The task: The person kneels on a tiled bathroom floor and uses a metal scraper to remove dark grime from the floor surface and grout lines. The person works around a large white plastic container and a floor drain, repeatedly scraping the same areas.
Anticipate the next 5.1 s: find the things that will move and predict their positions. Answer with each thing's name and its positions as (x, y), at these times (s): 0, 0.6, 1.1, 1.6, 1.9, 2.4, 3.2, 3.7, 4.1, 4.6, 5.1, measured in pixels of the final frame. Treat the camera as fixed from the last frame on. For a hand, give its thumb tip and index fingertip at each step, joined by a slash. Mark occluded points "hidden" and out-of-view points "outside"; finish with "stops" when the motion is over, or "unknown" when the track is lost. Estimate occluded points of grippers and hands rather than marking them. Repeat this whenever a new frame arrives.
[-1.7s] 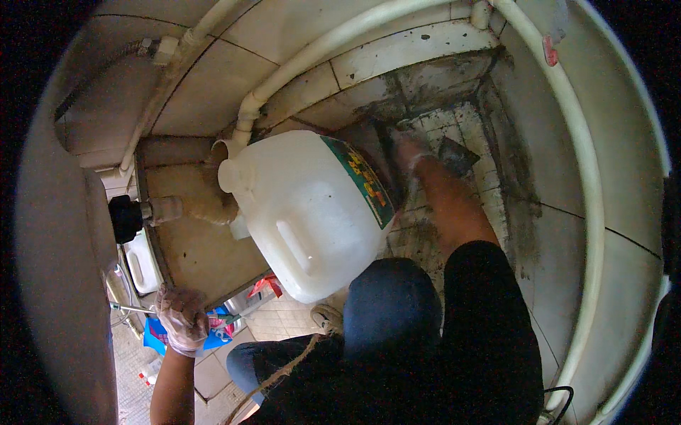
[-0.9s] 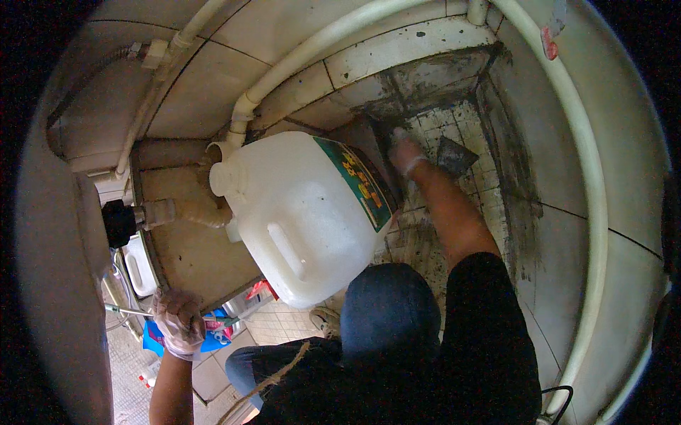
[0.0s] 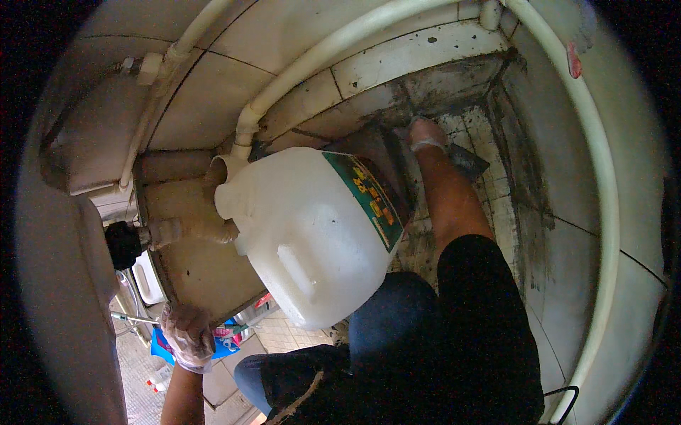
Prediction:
left hand: (205, 326)/(202, 316) (204, 325)/(204, 316) (203, 341)/(204, 335) (200, 337)/(200, 330) (203, 334)/(203, 328) (206, 329)/(206, 322) (212, 344)/(204, 330) (205, 331)/(202, 323) (209, 320)/(209, 312) (202, 331)/(202, 323) (203, 323)/(204, 314)
right hand: (394, 133)/(414, 132) (412, 128)/(415, 128) (417, 150)/(425, 145) (404, 145)/(413, 139) (416, 142)/(423, 135) (395, 143)/(398, 136) (400, 121)/(392, 126) (404, 132)/(418, 130) (412, 124)/(420, 122) (421, 131)/(423, 128) (415, 124)/(417, 126)

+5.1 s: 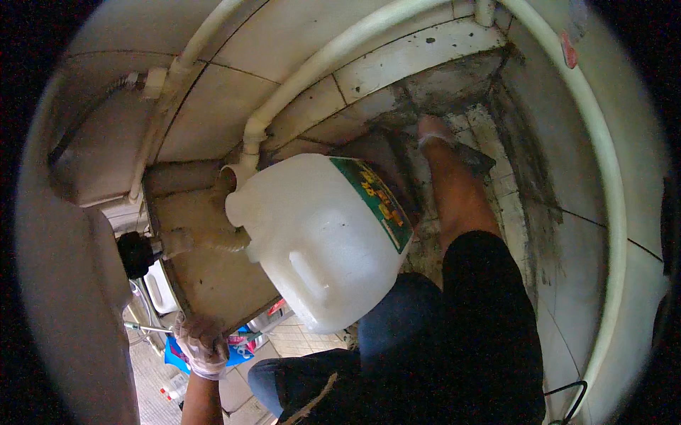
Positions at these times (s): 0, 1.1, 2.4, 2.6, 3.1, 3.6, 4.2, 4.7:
metal scraper with wide dark blade: (476, 163) (476, 163) (476, 163) (476, 163) (476, 163) (476, 163) (446, 193) (432, 173)
left hand: (217, 329)/(218, 320) (217, 353)/(215, 346) (233, 362)/(229, 352) (232, 363)/(226, 353) (232, 352)/(230, 344) (226, 362)/(219, 345) (220, 355)/(218, 346) (220, 363)/(218, 356)
right hand: (421, 125)/(423, 127) (416, 153)/(420, 153) (437, 212)/(435, 199) (438, 183)/(431, 166) (422, 174)/(417, 159) (446, 226)/(461, 218) (442, 244)/(450, 238) (432, 214)/(437, 207)

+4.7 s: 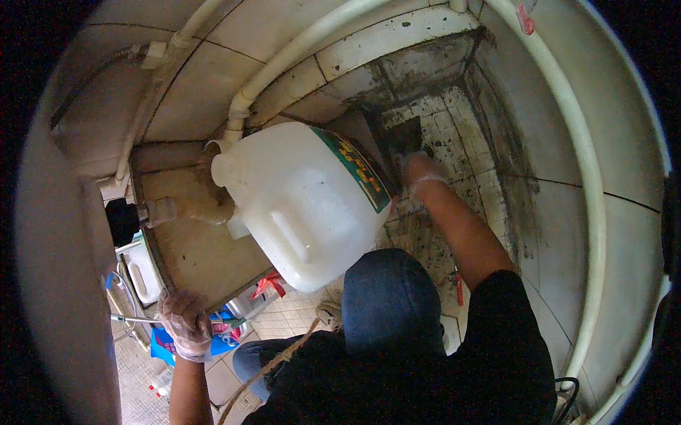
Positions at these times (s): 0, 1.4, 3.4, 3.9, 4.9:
metal scraper with wide dark blade: (405, 141) (428, 138) stops
left hand: (201, 311)/(199, 303) (199, 315)/(194, 303) (195, 313)/(192, 304) (195, 293)/(190, 282) (191, 320)/(189, 311)
right hand: (406, 173)/(410, 168) (409, 167)/(411, 151) (391, 166)/(387, 158) (383, 135)/(382, 126) (400, 192)/(404, 183)

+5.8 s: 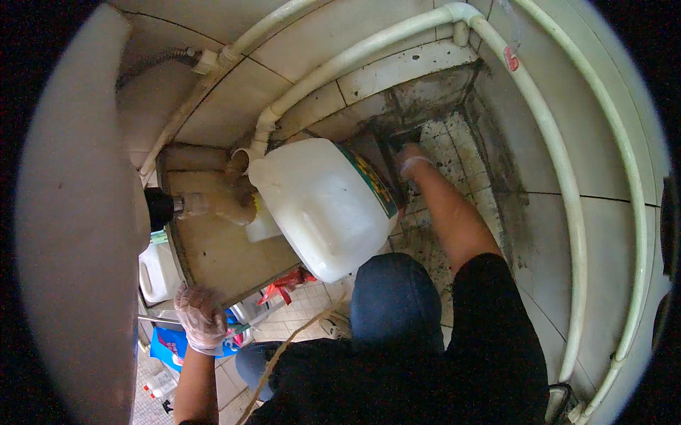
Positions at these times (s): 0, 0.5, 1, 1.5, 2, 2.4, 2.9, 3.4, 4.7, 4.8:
metal scraper with wide dark blade: (405, 141) (407, 151) (419, 190) (442, 213) (448, 207) (452, 203) (457, 199) hidden hidden hidden
left hand: (217, 308)/(217, 296) (214, 313)/(213, 303) (216, 319)/(215, 308) (220, 318)/(218, 307) (254, 276)/(254, 270) (256, 272)/(257, 267) (252, 288)/(251, 280) (252, 275)/(250, 265) (249, 273)/(249, 265) (245, 274)/(245, 265)
right hand: (397, 172)/(401, 159) (408, 188)/(406, 175) (413, 220)/(414, 206) (441, 233)/(448, 222) (402, 165)/(398, 155) (410, 183)/(409, 183) (419, 203)/(418, 197) (408, 160)/(404, 149) (437, 179)/(437, 169) (434, 180)/(433, 171)

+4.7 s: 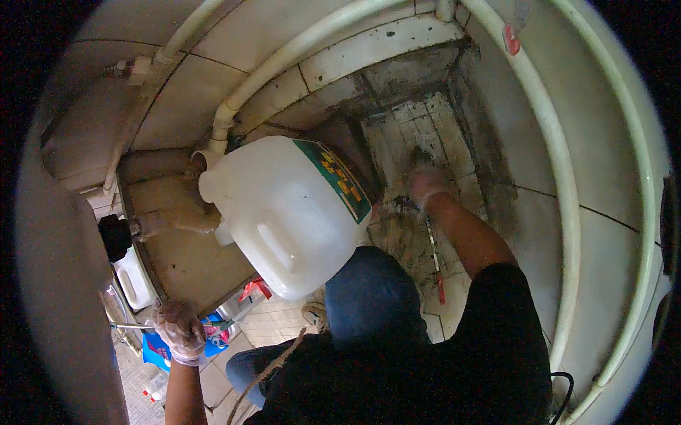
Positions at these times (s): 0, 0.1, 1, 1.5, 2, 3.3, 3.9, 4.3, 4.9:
metal scraper with wide dark blade: hidden hidden (435, 212) (387, 152) (373, 124) (392, 133) (413, 103) (421, 151) (417, 113)
left hand: (193, 316)/(192, 309) (190, 318)/(188, 310) (182, 338)/(177, 327) (162, 374)/(157, 365) (161, 356)/(157, 347) (161, 358)/(156, 348) (160, 348)/(157, 338) (156, 356)/(150, 344) (163, 346)/(159, 333)
right hand: (413, 178)/(414, 165) (410, 180)/(409, 168) (444, 236)/(450, 227) (392, 187)/(397, 174) (375, 159)/(381, 149) (383, 162)/(390, 149) (415, 136)/(417, 126) (423, 176)/(426, 161) (424, 139)/(428, 137)

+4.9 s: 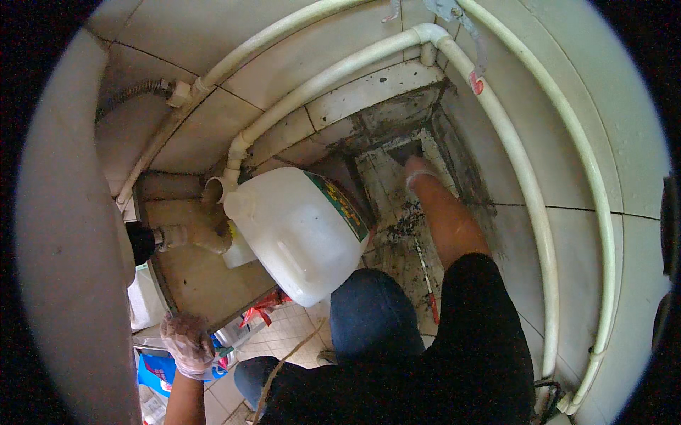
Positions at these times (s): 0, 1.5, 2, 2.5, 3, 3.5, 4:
metal scraper with wide dark blade: (405, 153) (413, 177) (410, 178) (413, 214) (391, 218) (377, 226) (398, 289)
left hand: (205, 334)/(201, 322) (215, 337)/(214, 327) (215, 354)/(214, 343) (209, 358)/(206, 348) (208, 365)/(205, 356) (212, 368)/(210, 360) (208, 386)/(206, 377)
right hand: (412, 173)/(415, 172) (407, 196)/(411, 185) (416, 202)/(419, 196) (416, 241)/(419, 230) (393, 252)/(396, 237) (385, 256)/(387, 243) (411, 309)/(412, 297)

